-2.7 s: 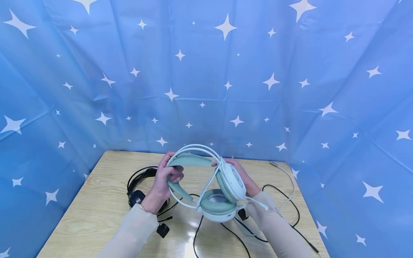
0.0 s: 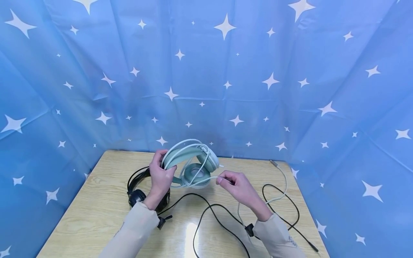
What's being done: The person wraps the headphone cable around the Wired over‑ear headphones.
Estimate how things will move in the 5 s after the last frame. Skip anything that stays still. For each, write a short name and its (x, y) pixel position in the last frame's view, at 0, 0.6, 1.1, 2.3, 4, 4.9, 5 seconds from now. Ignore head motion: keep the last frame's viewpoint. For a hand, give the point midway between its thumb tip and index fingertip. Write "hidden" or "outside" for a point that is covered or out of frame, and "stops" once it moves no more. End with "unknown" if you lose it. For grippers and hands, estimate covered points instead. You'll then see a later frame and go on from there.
mint green wired headphones: (192, 164) (191, 176) (192, 182) (193, 188) (204, 182) (207, 163) (205, 162)
left hand: (178, 159) (179, 162) (181, 165) (177, 167) (175, 166) (178, 160) (177, 159)
right hand: (222, 184) (223, 181) (227, 183) (230, 165) (220, 179) unknown

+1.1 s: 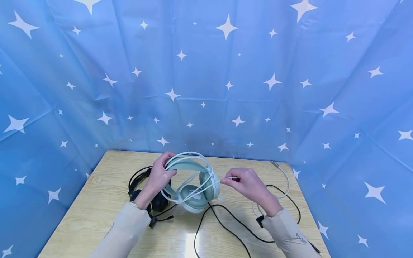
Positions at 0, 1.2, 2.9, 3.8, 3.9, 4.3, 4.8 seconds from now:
mint green wired headphones: (193, 183) (195, 189) (205, 182) (208, 164) (207, 162) (203, 156) (201, 156)
left hand: (182, 165) (178, 168) (177, 166) (179, 160) (178, 160) (176, 156) (176, 153)
right hand: (229, 184) (232, 166) (221, 179) unknown

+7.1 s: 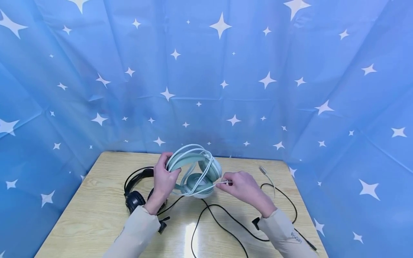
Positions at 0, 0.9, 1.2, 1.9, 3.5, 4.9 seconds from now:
mint green wired headphones: (195, 171) (196, 188) (195, 191) (198, 198) (201, 169) (190, 160)
left hand: (183, 163) (183, 170) (181, 171) (178, 173) (172, 166) (167, 160)
right hand: (226, 187) (228, 169) (226, 169) (225, 173) unknown

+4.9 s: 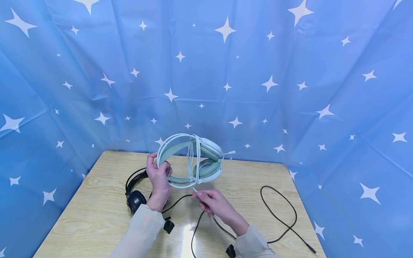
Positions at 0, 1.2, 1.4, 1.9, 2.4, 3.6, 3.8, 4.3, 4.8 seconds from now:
mint green wired headphones: (192, 161) (193, 170) (194, 173) (193, 178) (194, 186) (197, 196) (198, 199) (199, 200) (201, 202)
left hand: (170, 160) (181, 166) (183, 167) (184, 170) (185, 172) (188, 175) (188, 175) (188, 176) (192, 176)
right hand: (199, 197) (223, 187) (224, 187) (226, 186) (231, 181) (225, 175) (222, 178) (222, 181) (222, 189)

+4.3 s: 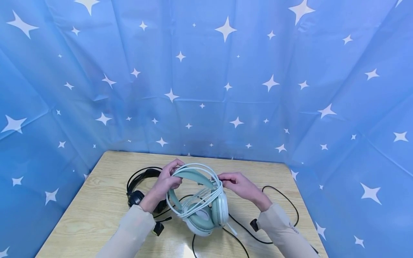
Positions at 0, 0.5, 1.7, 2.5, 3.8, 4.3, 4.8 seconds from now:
mint green wired headphones: (199, 200) (201, 202) (208, 192) (227, 181) (238, 181) stops
left hand: (189, 176) (192, 176) (203, 168) (201, 173) (175, 190) (161, 180) (154, 166)
right hand: (223, 181) (223, 189) (232, 189) (250, 183) (256, 183) (263, 185) (269, 188)

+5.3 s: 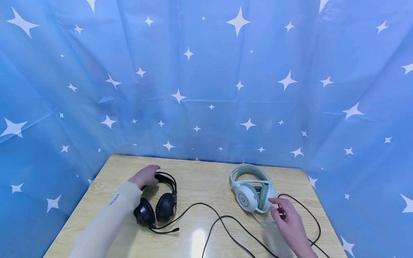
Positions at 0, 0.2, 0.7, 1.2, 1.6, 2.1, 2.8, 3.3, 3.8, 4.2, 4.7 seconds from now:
black wired headphones: (156, 200) (157, 200) (153, 203) (149, 207) (147, 211) (147, 218) (161, 201) (169, 200) (170, 199) (168, 195) (162, 190)
left hand: (163, 175) (163, 179) (156, 176) (154, 178) (157, 179) (158, 185) (159, 175) (159, 174) (155, 175) (150, 173) (142, 169)
right hand: (276, 204) (274, 205) (273, 205) (261, 207) (258, 208) (257, 210) (248, 208) (236, 196) (227, 185) (225, 191) (246, 191)

